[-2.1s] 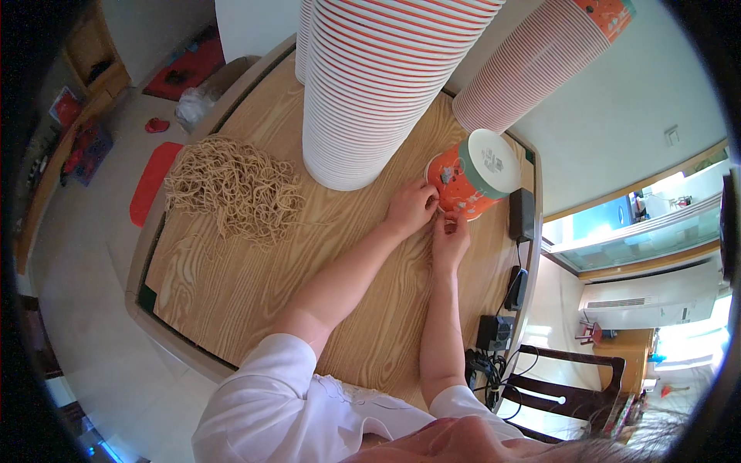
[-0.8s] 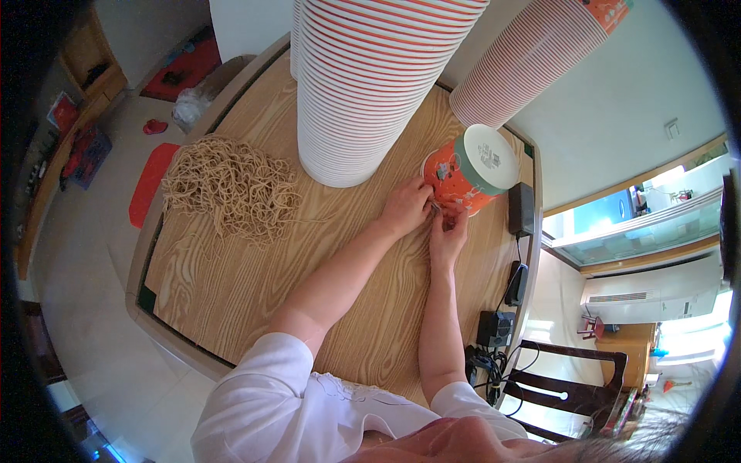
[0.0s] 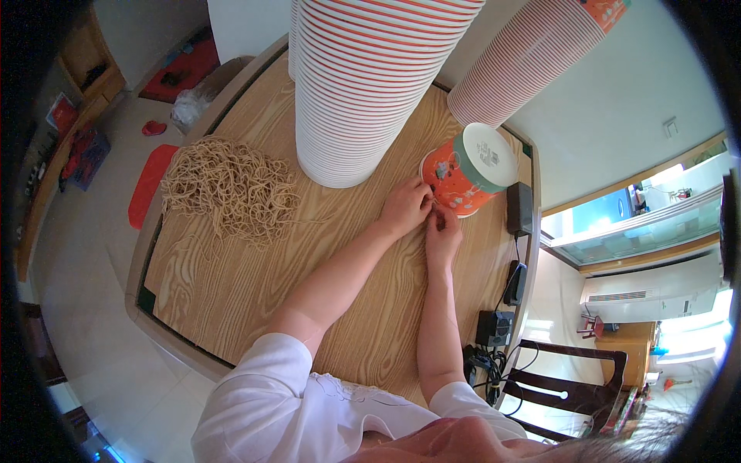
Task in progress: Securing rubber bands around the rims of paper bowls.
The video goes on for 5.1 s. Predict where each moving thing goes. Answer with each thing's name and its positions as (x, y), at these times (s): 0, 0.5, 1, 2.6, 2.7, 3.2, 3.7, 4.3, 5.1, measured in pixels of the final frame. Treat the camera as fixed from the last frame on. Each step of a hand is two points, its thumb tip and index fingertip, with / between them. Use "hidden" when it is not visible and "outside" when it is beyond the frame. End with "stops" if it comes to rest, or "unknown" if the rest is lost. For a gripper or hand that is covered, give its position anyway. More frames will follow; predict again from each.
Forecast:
orange paper bowl with white inside: hidden hidden outside outside outside hidden hidden (432, 273) (383, 288)
left hand: (428, 202)/(426, 196) (425, 194)/(423, 189) (340, 58)/(323, 39) unknown
right hand: (436, 214)/(437, 207) (441, 211)/(446, 206) (496, 93)/(506, 77) outside outside unknown

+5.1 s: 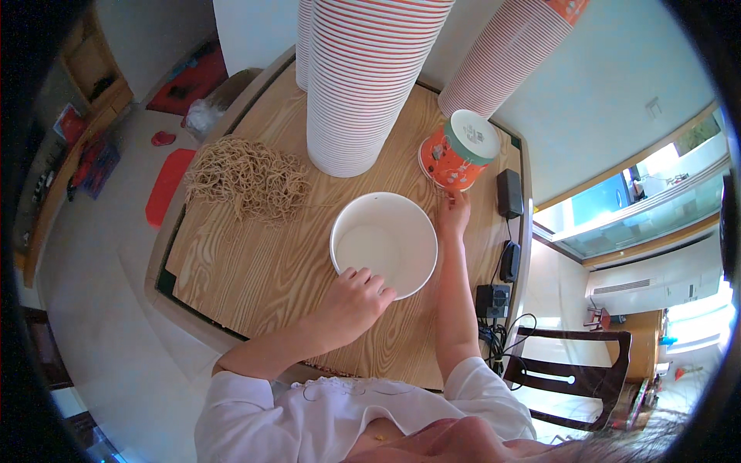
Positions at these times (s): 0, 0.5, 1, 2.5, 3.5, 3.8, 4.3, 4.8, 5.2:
orange paper bowl with white inside: (384, 245) (382, 246) (383, 244) (383, 244) (383, 244) (383, 244) (383, 244) (383, 244) (370, 230)
piece of tan twine: (321, 205) (321, 205) (334, 201) (356, 182) (390, 220) (407, 209) (409, 208) (394, 206) (330, 182)
left hand: (381, 301)/(380, 298) (384, 299)/(379, 295) (335, 201)/(334, 201) (353, 188)/(348, 182) (402, 241)/(400, 180) (409, 231)/(410, 200) (401, 217)/(401, 207) (389, 208)/(393, 197) (328, 180)/(326, 175)
right hand: (449, 196)/(450, 190) (451, 187)/(451, 181) (422, 202)/(422, 177) (437, 194)/(439, 189) (409, 222)/(412, 213) (419, 213)/(423, 209) (413, 217)/(421, 201) (419, 206)/(426, 210) (406, 201)/(401, 185)

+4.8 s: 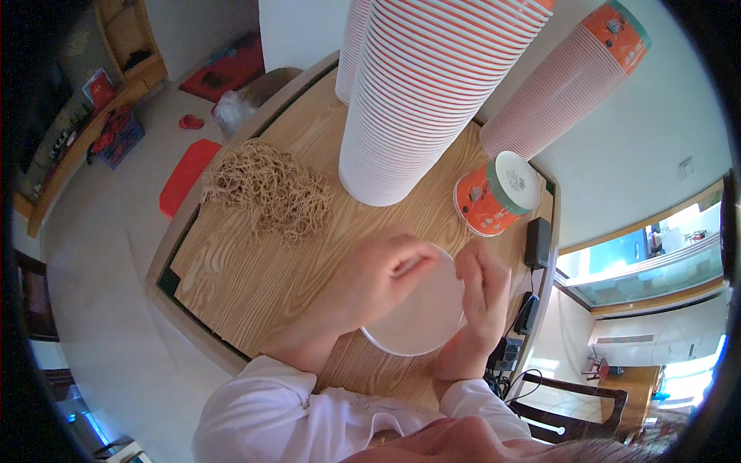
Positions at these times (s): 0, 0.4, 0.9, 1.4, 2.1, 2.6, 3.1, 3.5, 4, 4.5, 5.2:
orange paper bowl with white inside: (417, 306) (397, 279) (381, 268) (382, 270) (392, 277) (410, 291) (414, 316) (396, 340) (396, 337) (397, 332) (404, 320)
piece of tan twine: (428, 259) (364, 228) (429, 246) (435, 240) (427, 243) (438, 257) (424, 273) (409, 272) (413, 280) (414, 275) (419, 267)
left hand: (423, 261)/(429, 249) (363, 225)/(362, 219) (425, 253)/(423, 249) (428, 248)/(426, 243) (426, 247)/(431, 228) (431, 265)/(439, 248) (414, 284)/(409, 270) (409, 282)/(406, 274) (401, 283)/(404, 279) (397, 281)/(406, 270) (411, 262)/(407, 269)
right hand: (453, 260)/(459, 264) (438, 247)/(434, 229) (452, 254)/(451, 230) (451, 256)/(450, 230) (447, 277)/(448, 248) (450, 267)/(458, 249) (443, 269)/(443, 263) (415, 266)/(411, 263) (424, 262)/(420, 268) stops

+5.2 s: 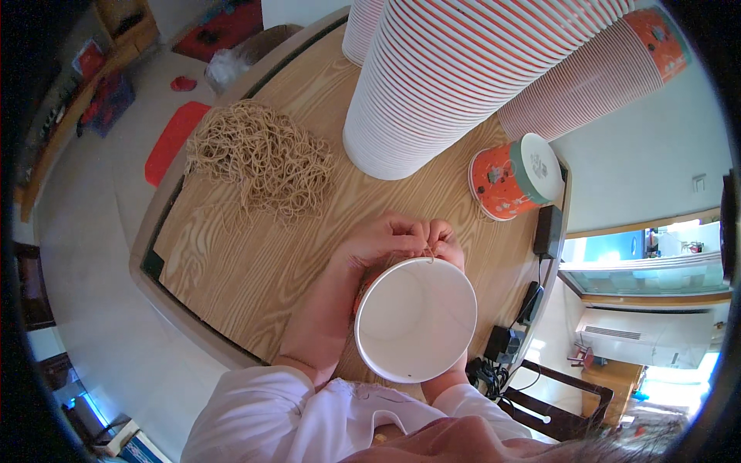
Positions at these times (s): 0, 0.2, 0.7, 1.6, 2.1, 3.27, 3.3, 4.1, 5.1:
piece of tan twine: (430, 252) (425, 252) (418, 257) (418, 263) (418, 260) (419, 259) (419, 259) (419, 260) (430, 252)
left hand: (422, 248)/(416, 255) (416, 251)/(408, 257) (406, 245)/(409, 252) (403, 268)/(414, 248) (411, 255)/(414, 247) (411, 236)/(405, 241) (411, 235)/(406, 240) (411, 254)/(405, 257) (412, 256)/(429, 248)
right hand: (437, 244)/(432, 248) (435, 247)/(427, 248) (430, 261)/(424, 253) (432, 250)/(423, 253) (426, 244)/(418, 247) (421, 257)/(416, 254) (420, 258)/(415, 254) (420, 252)/(414, 246) (437, 247)/(431, 243)

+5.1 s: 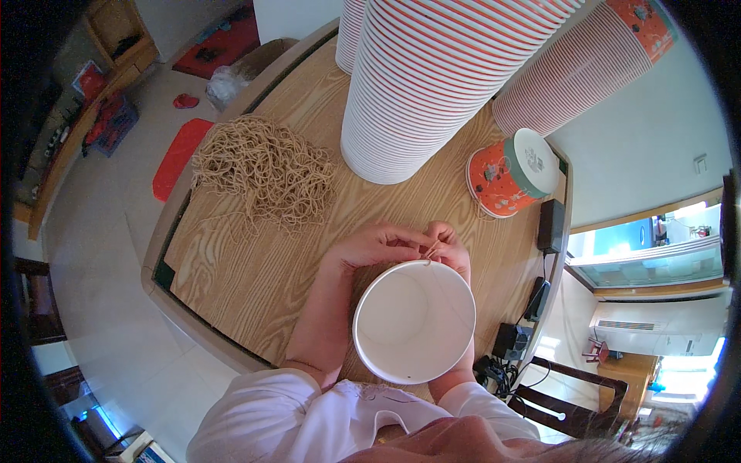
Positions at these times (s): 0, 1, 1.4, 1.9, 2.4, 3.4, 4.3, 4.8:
left hand: (413, 256)/(429, 249) (421, 246)/(432, 248) (427, 249)/(427, 248) (422, 253)/(423, 246) (421, 253)/(425, 245) (416, 236)/(416, 235) (424, 258)/(429, 248) (420, 251)/(425, 242)
right hand: (437, 246)/(432, 243) (434, 250)/(441, 245) (434, 246)/(433, 243) (427, 248)/(426, 231) (424, 247)/(425, 238) (439, 251)/(441, 247) (436, 258)/(440, 254) (442, 256)/(447, 252)

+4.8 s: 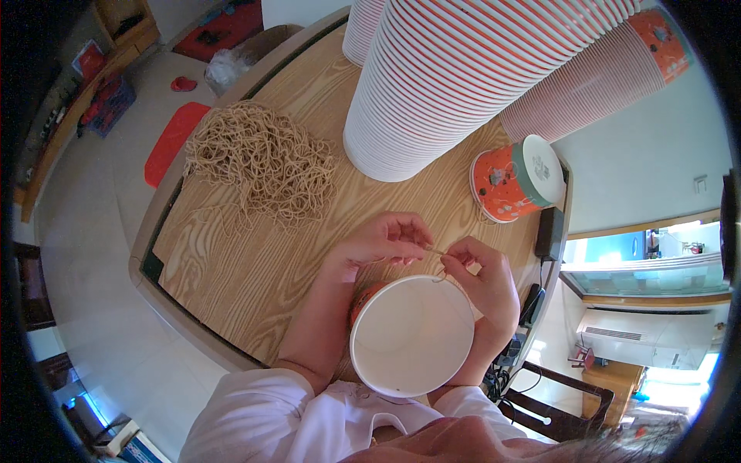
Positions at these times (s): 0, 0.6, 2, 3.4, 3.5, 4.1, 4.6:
piece of tan twine: (439, 255) (439, 255) (439, 243) (440, 256) (440, 256) (434, 265) (434, 269)
left hand: (423, 254)/(428, 245) (416, 250)/(421, 245) (423, 234)/(423, 231) (431, 247)/(432, 242) stops
right hand: (445, 261)/(450, 257) (449, 263)/(454, 258) (434, 245)/(441, 236) (438, 259)/(439, 248) (438, 262)/(438, 254) (435, 268)/(436, 261) (437, 286)/(434, 280)

